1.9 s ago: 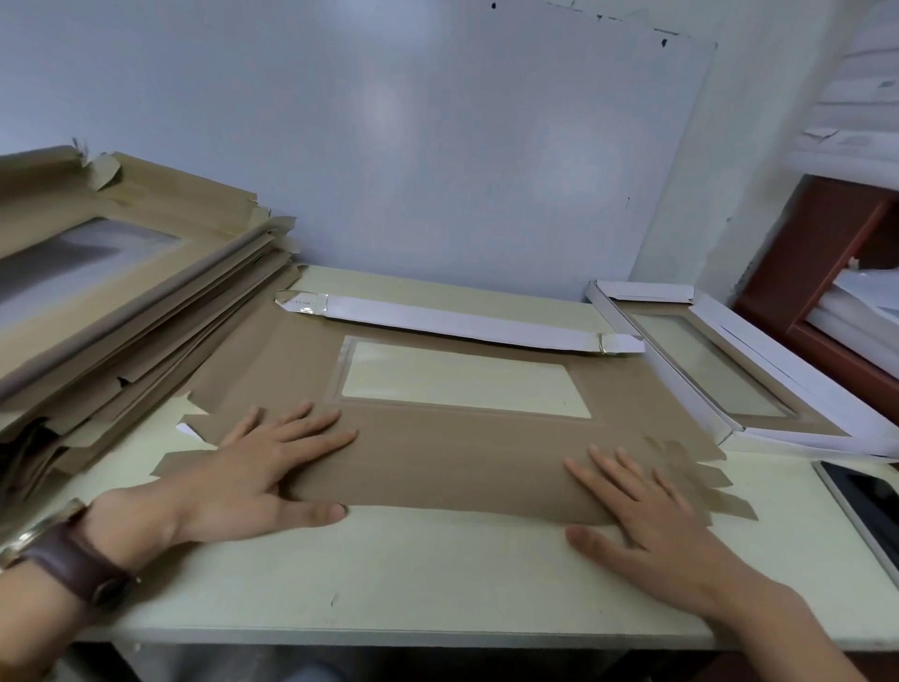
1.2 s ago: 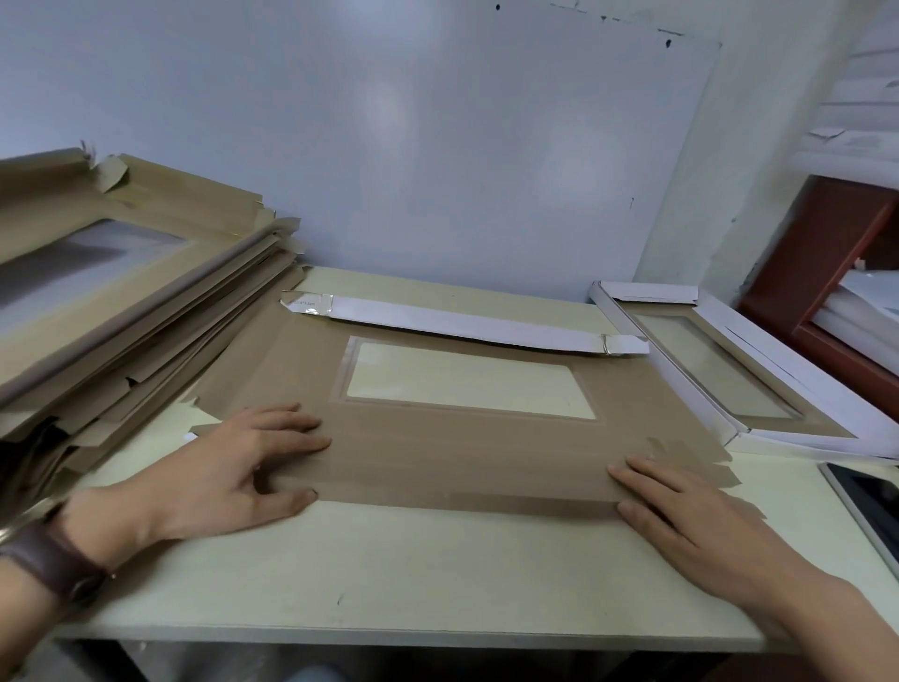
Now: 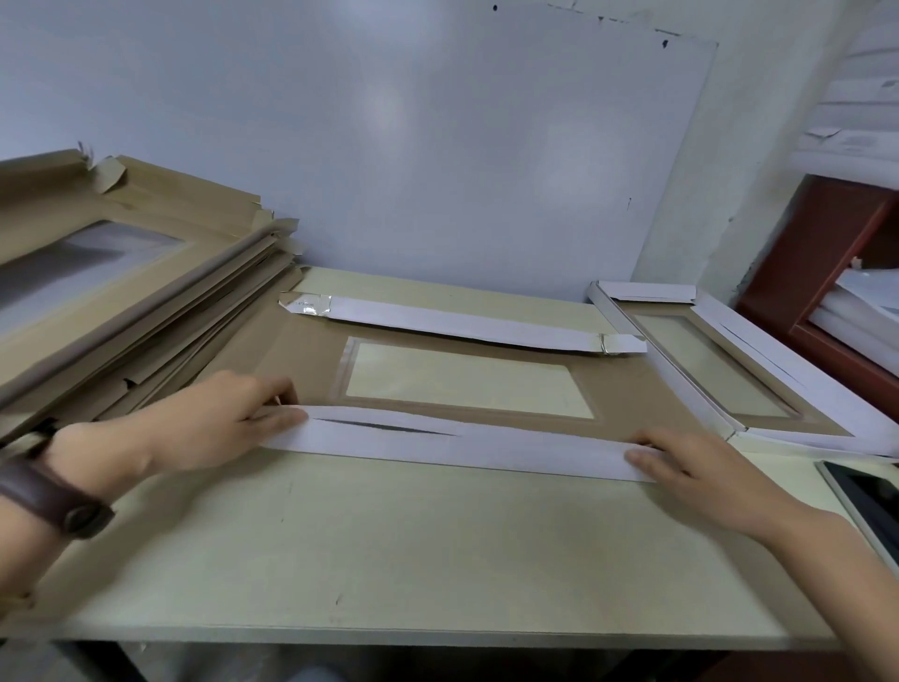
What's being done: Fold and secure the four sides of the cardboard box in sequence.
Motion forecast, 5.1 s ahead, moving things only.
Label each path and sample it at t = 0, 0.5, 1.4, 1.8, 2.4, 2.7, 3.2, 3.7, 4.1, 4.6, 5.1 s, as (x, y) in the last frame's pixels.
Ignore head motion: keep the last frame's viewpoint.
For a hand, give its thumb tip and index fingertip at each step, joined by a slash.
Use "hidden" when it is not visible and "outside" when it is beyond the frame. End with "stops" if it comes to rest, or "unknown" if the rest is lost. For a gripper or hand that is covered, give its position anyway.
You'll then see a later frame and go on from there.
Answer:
left hand: (304, 412)/(291, 421) (312, 422)/(274, 414) (405, 459)/(418, 410) (330, 450)/(346, 400) (265, 425)/(285, 382) (267, 421)/(276, 373) (323, 456)/(327, 422) (309, 430)/(318, 429) (288, 420)/(283, 441) (292, 398)/(280, 415) (403, 423)/(372, 433)
right hand: (630, 450)/(643, 473) (614, 450)/(628, 452) (520, 466)/(511, 424) (616, 478)/(599, 435) (644, 477)/(634, 434) (648, 477)/(645, 429) (645, 479)/(630, 447) (647, 466)/(630, 459) (645, 450)/(669, 478) (635, 444)/(659, 465) (527, 437)/(546, 456)

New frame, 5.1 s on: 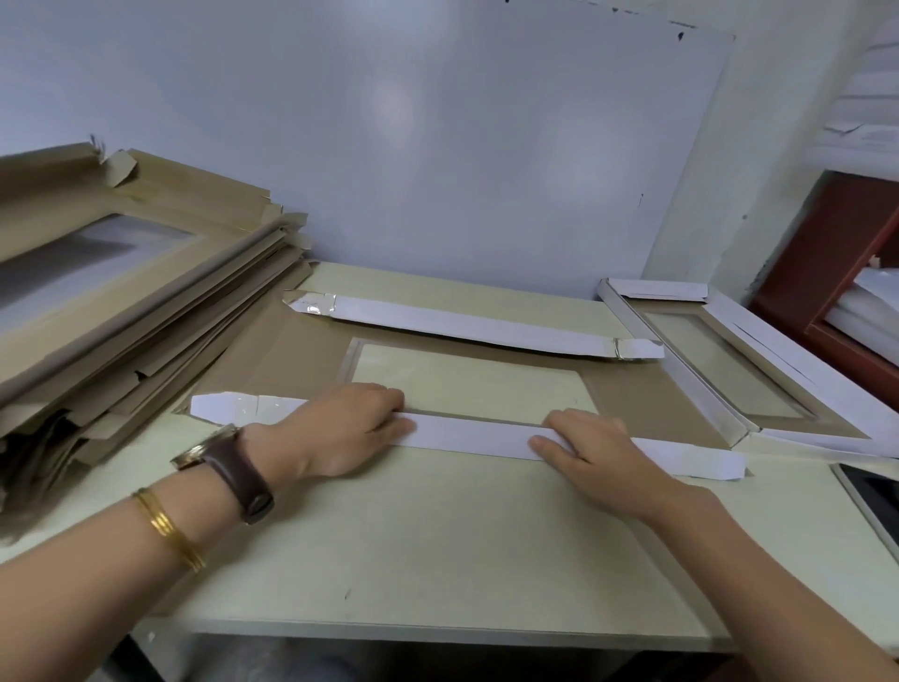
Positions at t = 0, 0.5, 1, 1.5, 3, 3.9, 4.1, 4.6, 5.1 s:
brown and white cardboard box blank with window: (471, 387) (472, 386) (470, 385) (470, 386) (473, 383) (487, 364) (489, 360) (495, 343) (484, 339)
left hand: (411, 418)/(381, 428) (428, 417)/(424, 421) (453, 417)/(452, 412) (428, 424)/(431, 389) (306, 381)/(309, 372) (525, 448)/(498, 408) (494, 434)/(476, 391) (453, 384)/(446, 372) (437, 390)/(435, 374)
right hand: (536, 434)/(555, 453) (493, 427)/(490, 426) (460, 424)/(468, 424) (488, 437)/(474, 402) (651, 462)/(649, 427) (525, 475)/(557, 509) (476, 503)/(534, 550) (471, 436)/(470, 417) (525, 431)/(527, 404)

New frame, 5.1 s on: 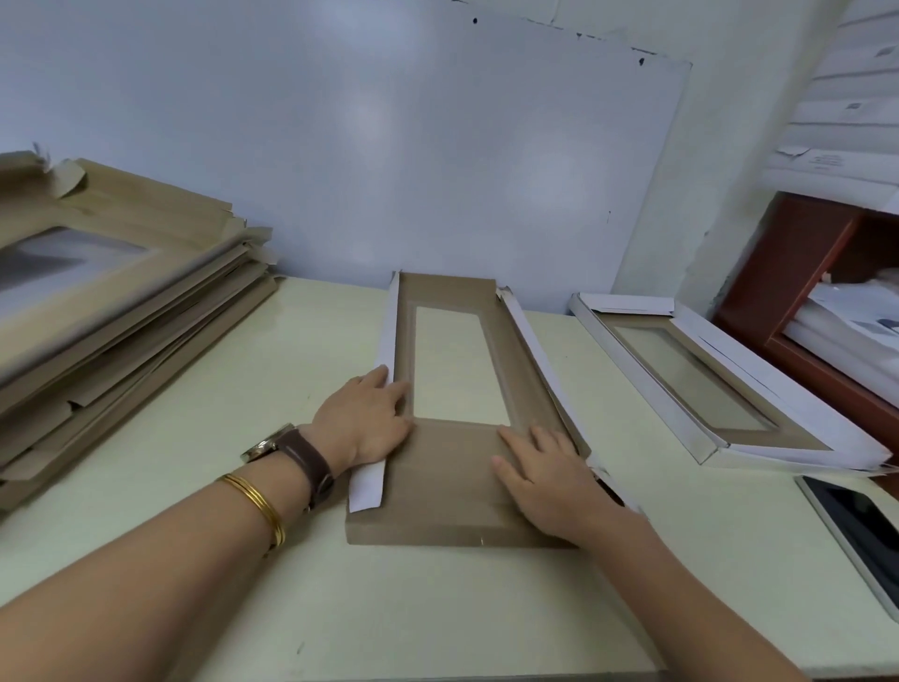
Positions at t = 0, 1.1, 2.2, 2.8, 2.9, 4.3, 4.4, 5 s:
left hand: (406, 413)/(404, 395) (336, 442)/(367, 449) (390, 434)/(375, 452) (448, 460)/(455, 424) (464, 453)/(461, 404) (409, 449)/(382, 404) (400, 444)/(380, 403) (390, 448)/(378, 410)
right hand: (497, 453)/(499, 424) (571, 565)/(536, 449) (559, 438)/(565, 429) (484, 444)/(486, 405) (464, 445)/(466, 406) (532, 474)/(552, 434) (534, 464)/(550, 438) (571, 451)/(566, 439)

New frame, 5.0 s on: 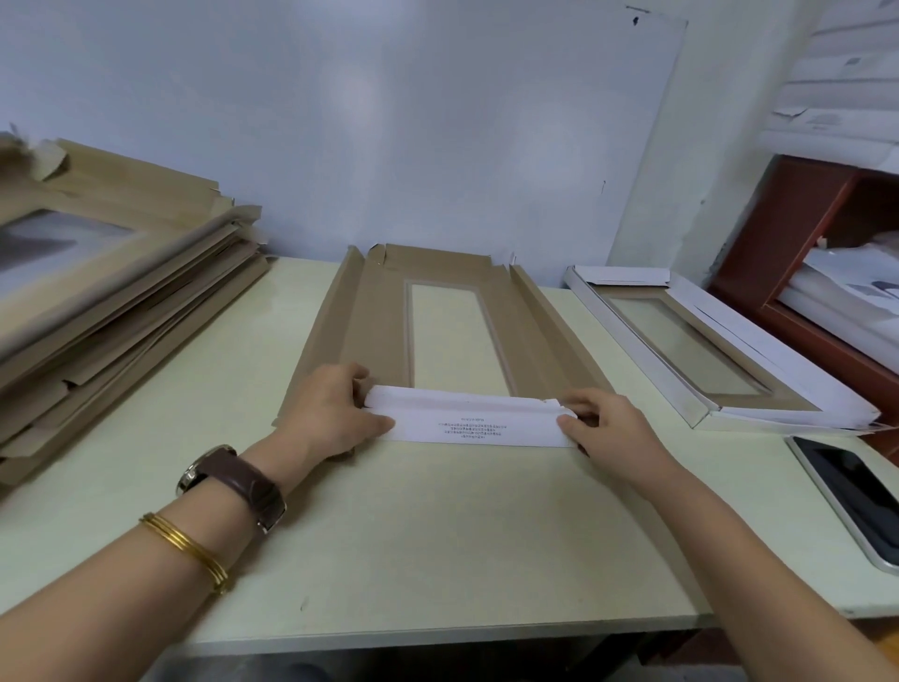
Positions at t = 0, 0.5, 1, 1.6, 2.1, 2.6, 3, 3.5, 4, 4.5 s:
left hand: (386, 419)/(373, 383) (411, 429)/(397, 359) (485, 512)/(475, 428) (461, 515)/(454, 429) (402, 514)/(425, 447) (408, 519)/(418, 445) (400, 499)/(419, 446) (403, 469)/(403, 463) (397, 435)/(400, 417) (469, 467)/(474, 404)
right hand: (565, 418)/(560, 407) (568, 426)/(577, 380) (495, 504)/(496, 429) (504, 526)/(506, 439) (550, 517)/(530, 444) (555, 513)/(540, 453) (574, 499)/(533, 457) (551, 471)/(565, 486) (536, 450)/(542, 420) (444, 464)/(461, 409)

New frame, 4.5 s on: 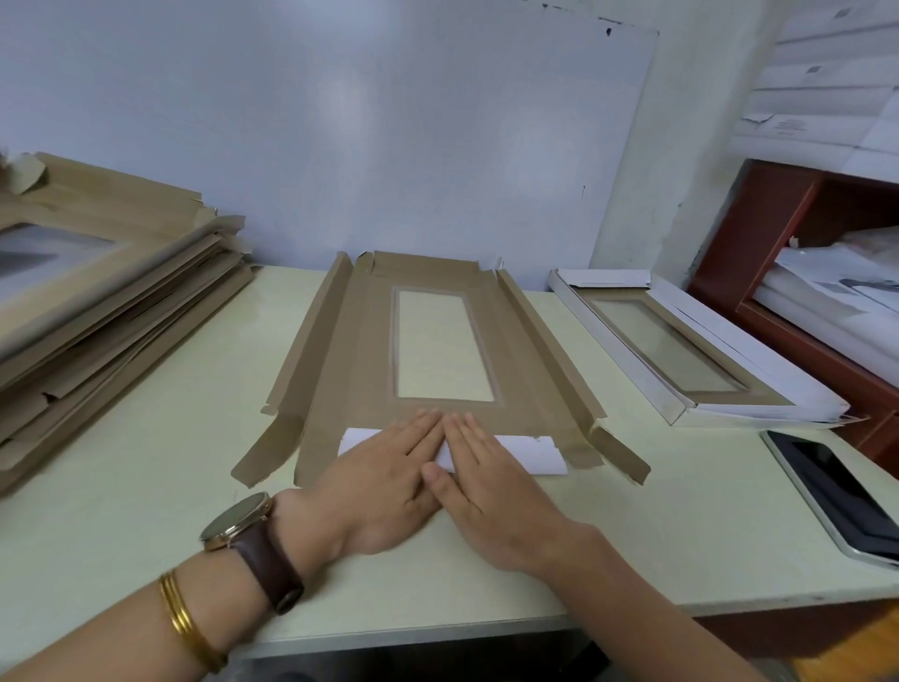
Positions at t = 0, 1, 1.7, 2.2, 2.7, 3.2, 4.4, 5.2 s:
left hand: (451, 468)/(456, 407) (400, 483)/(384, 411) (389, 468)/(386, 448) (393, 440)/(384, 450) (378, 402)/(378, 416) (412, 424)/(430, 386) (413, 414)/(413, 381) (363, 401)/(385, 380)
right hand: (426, 466)/(443, 412) (499, 490)/(509, 424) (516, 466)/(520, 462) (543, 451)/(537, 460) (534, 420)/(564, 431) (507, 419)/(492, 402) (485, 417)/(488, 387) (546, 429)/(528, 395)

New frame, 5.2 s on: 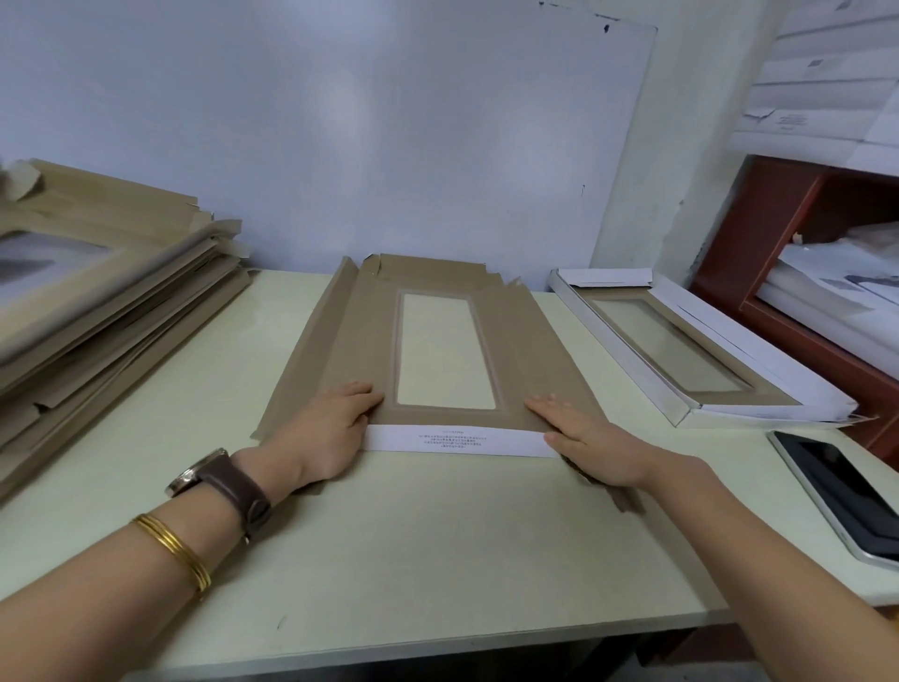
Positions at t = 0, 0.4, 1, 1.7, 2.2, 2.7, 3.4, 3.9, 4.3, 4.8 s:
brown and white cardboard box blank with window: (441, 346) (441, 346) (435, 352) (420, 376) (429, 388) (456, 424) (437, 378) (443, 351) (438, 336) (439, 332)
left hand: (361, 407)/(384, 384) (338, 407)/(371, 386) (422, 400)/(406, 420) (428, 448)/(380, 393) (391, 463)/(379, 407) (308, 464)/(369, 409) (406, 435)/(410, 418) (432, 450)/(438, 417) (409, 425)/(420, 392) (402, 399)/(383, 424)
right hand: (547, 433)/(529, 398) (555, 429)/(534, 409) (487, 487)/(479, 449) (441, 475)/(418, 485) (541, 411)/(526, 385) (563, 494)/(530, 397) (488, 432)/(517, 392) (459, 393)/(501, 377) (482, 421)/(489, 403) (543, 466)/(511, 424)

